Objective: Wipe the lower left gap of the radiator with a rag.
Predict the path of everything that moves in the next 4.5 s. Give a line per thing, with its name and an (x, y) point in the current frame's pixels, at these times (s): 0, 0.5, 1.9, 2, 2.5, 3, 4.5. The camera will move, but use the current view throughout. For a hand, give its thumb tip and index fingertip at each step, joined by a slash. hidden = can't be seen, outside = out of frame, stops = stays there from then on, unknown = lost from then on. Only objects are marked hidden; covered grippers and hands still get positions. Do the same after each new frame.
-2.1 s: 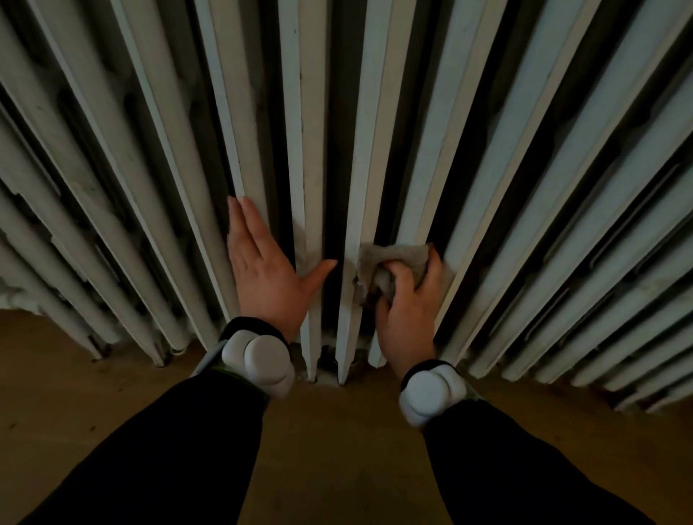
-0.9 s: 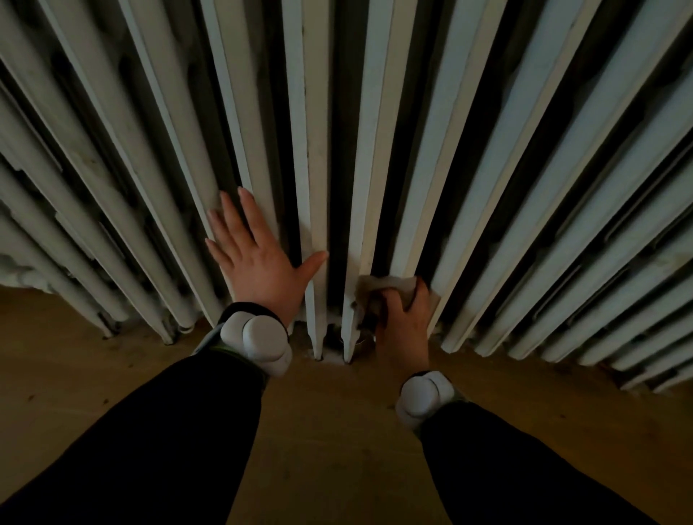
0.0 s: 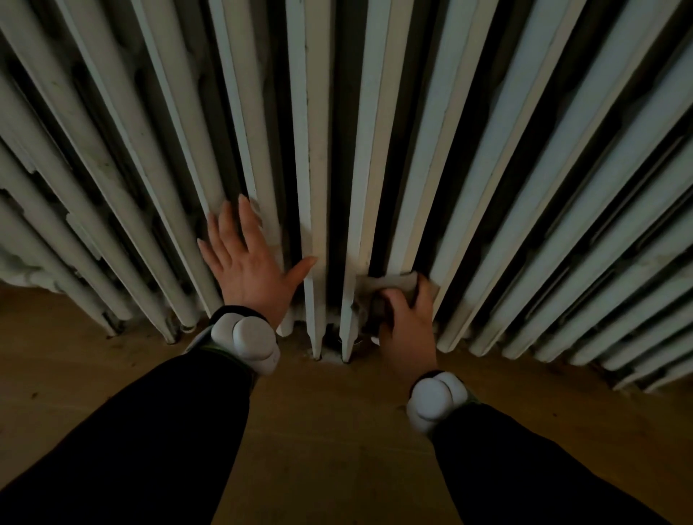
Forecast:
gray rag: (382, 294) (380, 296) (388, 91) (390, 25) outside outside outside
left hand: (311, 253)/(238, 198) (316, 260)/(240, 204) (290, 127)/(225, 19) (282, 100)/outside outside outside outside
right hand: (389, 313)/(380, 290) (382, 312)/(377, 284) (398, 124)/(386, 59) (402, 62)/outside outside outside outside

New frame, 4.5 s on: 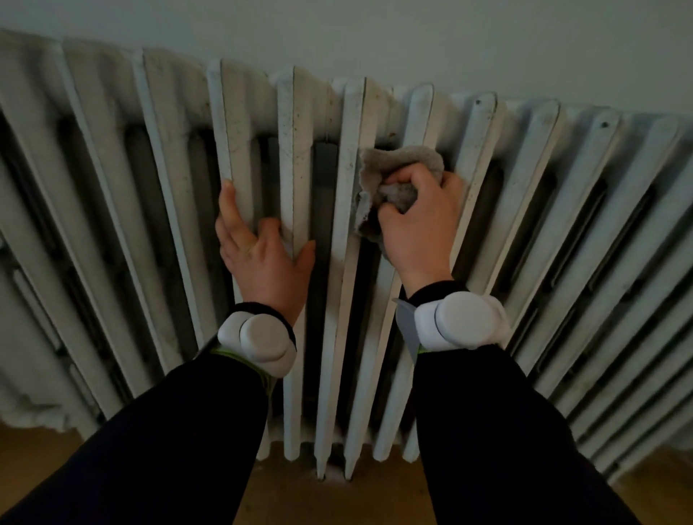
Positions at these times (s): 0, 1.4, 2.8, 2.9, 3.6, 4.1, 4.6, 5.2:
gray rag: (394, 186) (396, 187) (383, 240) (380, 253) (385, 272) (380, 245) (373, 286) (366, 331)
left hand: (311, 241)/(284, 239) (312, 241)/(284, 239) (309, 256)/(271, 198) (309, 259)/(271, 201) (303, 298)/(274, 235) (315, 287)/(275, 226) stops
right hand: (387, 200)/(390, 181) (386, 195)/(390, 183) (366, 258)/(374, 232) (364, 269)/(372, 244) (373, 291)/(381, 257) (367, 264)/(374, 240) (363, 305)/(368, 284) (361, 349)/(358, 326)

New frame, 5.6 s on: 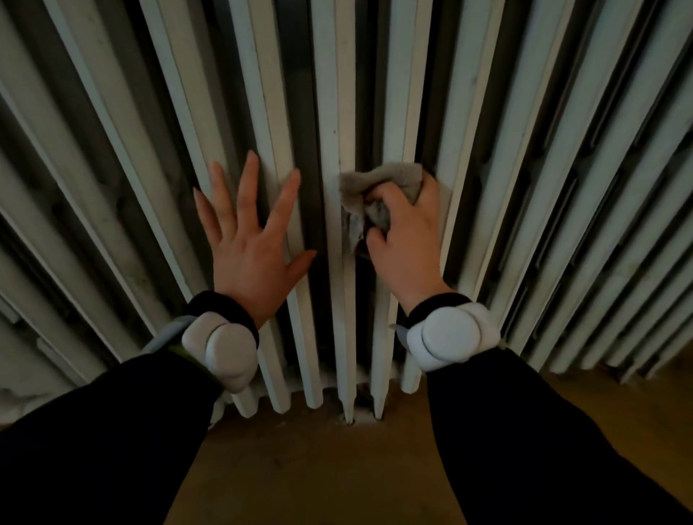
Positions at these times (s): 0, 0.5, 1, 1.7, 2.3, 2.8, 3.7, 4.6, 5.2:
gray rag: (376, 199) (375, 257) (372, 300) (375, 269) (373, 319) (377, 257) (372, 335) (376, 322) (381, 349)
left hand: (307, 252)/(290, 168) (303, 259)/(301, 189) (297, 278)/(305, 212) (294, 316)/(309, 262) (297, 314)/(310, 265) (295, 348)/(314, 295) (297, 343)/(312, 297) (300, 361)/(316, 317) (295, 360)/(316, 316)
right hand: (371, 223)/(365, 195) (373, 281)/(370, 256) (379, 316)/(365, 298) (371, 295)/(368, 271) (377, 336)/(369, 314) (371, 278)/(367, 255) (380, 355)/(368, 328) (378, 343)/(370, 316) (381, 368)/(373, 346)

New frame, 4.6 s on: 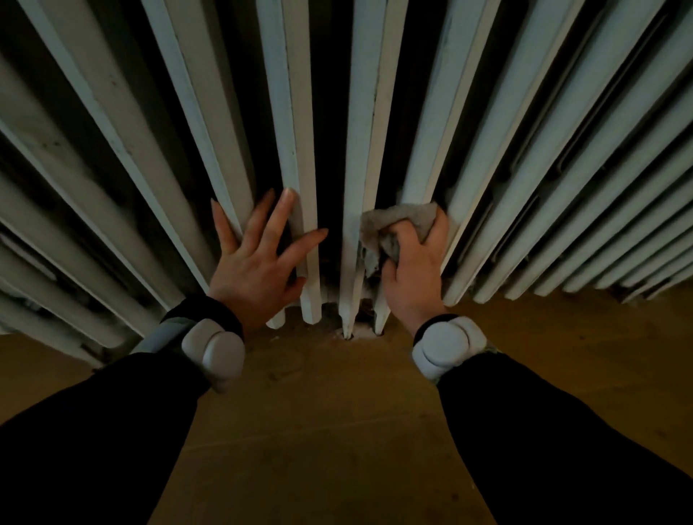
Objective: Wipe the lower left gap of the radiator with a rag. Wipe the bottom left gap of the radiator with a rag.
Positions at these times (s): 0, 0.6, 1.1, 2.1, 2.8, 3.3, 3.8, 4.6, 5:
gray rag: (392, 231) (397, 262) (385, 259) (410, 244) outside hidden hidden outside outside
left hand: (298, 275)/(319, 221) (291, 272)/(319, 219) (297, 277)/(320, 226) (288, 276)/(309, 215) (225, 97)/outside unknown
right hand: (394, 255)/(386, 223) (394, 284)/(388, 259) (390, 279)/(380, 250) (412, 259)/(403, 247) (378, 54)/outside unknown

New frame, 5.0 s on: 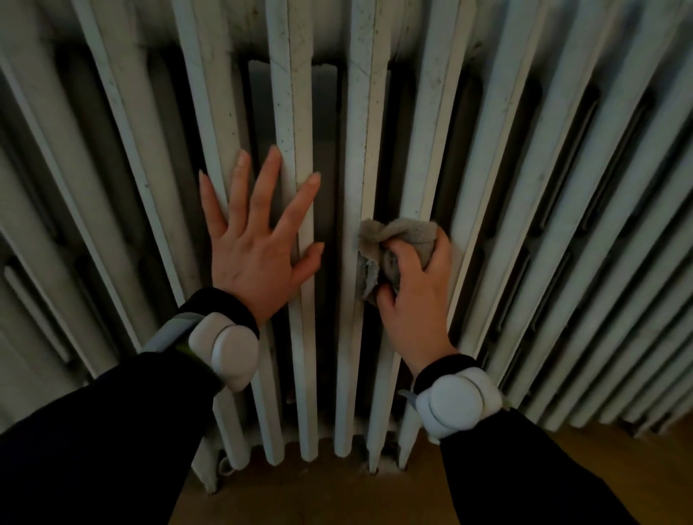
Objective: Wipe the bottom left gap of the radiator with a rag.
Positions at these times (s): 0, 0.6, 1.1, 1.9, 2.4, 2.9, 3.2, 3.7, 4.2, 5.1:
gray rag: (392, 251) (402, 190) (385, 304) (381, 331) (381, 330) (376, 367) (373, 389) (381, 328) (370, 411) (375, 368)
left hand: (316, 236)/(306, 167) (317, 291)/(316, 228) (315, 330)/(316, 282) (314, 349)/(321, 301) (315, 369)/(321, 313) (308, 364)/(320, 317) (308, 369)/(318, 322) (303, 374)/(316, 327) (308, 370)/(320, 327) (302, 406)/(318, 355)
right hand: (381, 280)/(383, 235) (386, 220)/(390, 182) (371, 330)/(372, 298) (378, 358)/(370, 325) (380, 355)/(374, 324) (376, 386)/(371, 357) (377, 408)/(367, 377) (374, 348)/(373, 322) (372, 432)/(365, 404) (373, 388)/(368, 366)

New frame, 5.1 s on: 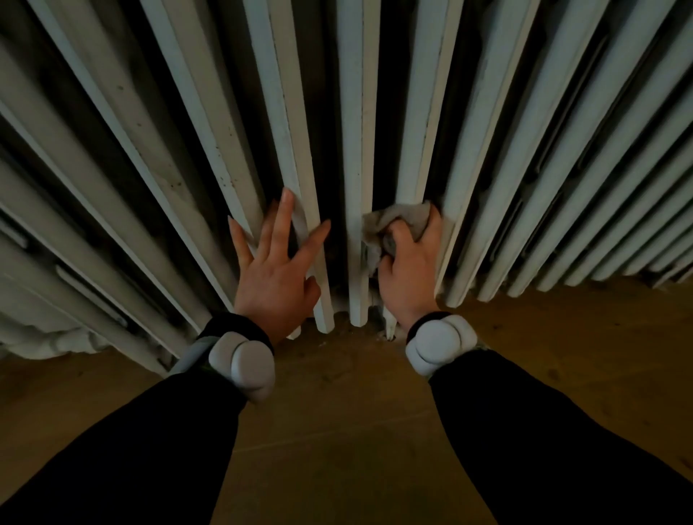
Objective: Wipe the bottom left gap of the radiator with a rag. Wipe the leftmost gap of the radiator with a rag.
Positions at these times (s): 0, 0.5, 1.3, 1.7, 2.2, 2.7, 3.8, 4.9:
gray rag: (391, 229) (384, 277) (383, 301) (384, 224) (337, 169) outside outside (335, 16)
left hand: (312, 276)/(323, 218) (312, 266)/(324, 214) (318, 286)/(325, 221) (309, 285)/(318, 219) (296, 212)/(281, 139) (244, 106)/outside outside (211, 51)/outside
right hand: (389, 251)/(382, 228) (386, 294)/(377, 272) (386, 312)/(377, 293) (389, 248)/(376, 216) (351, 198)/(328, 132) (365, 5)/outside outside (325, 61)/(316, 4)

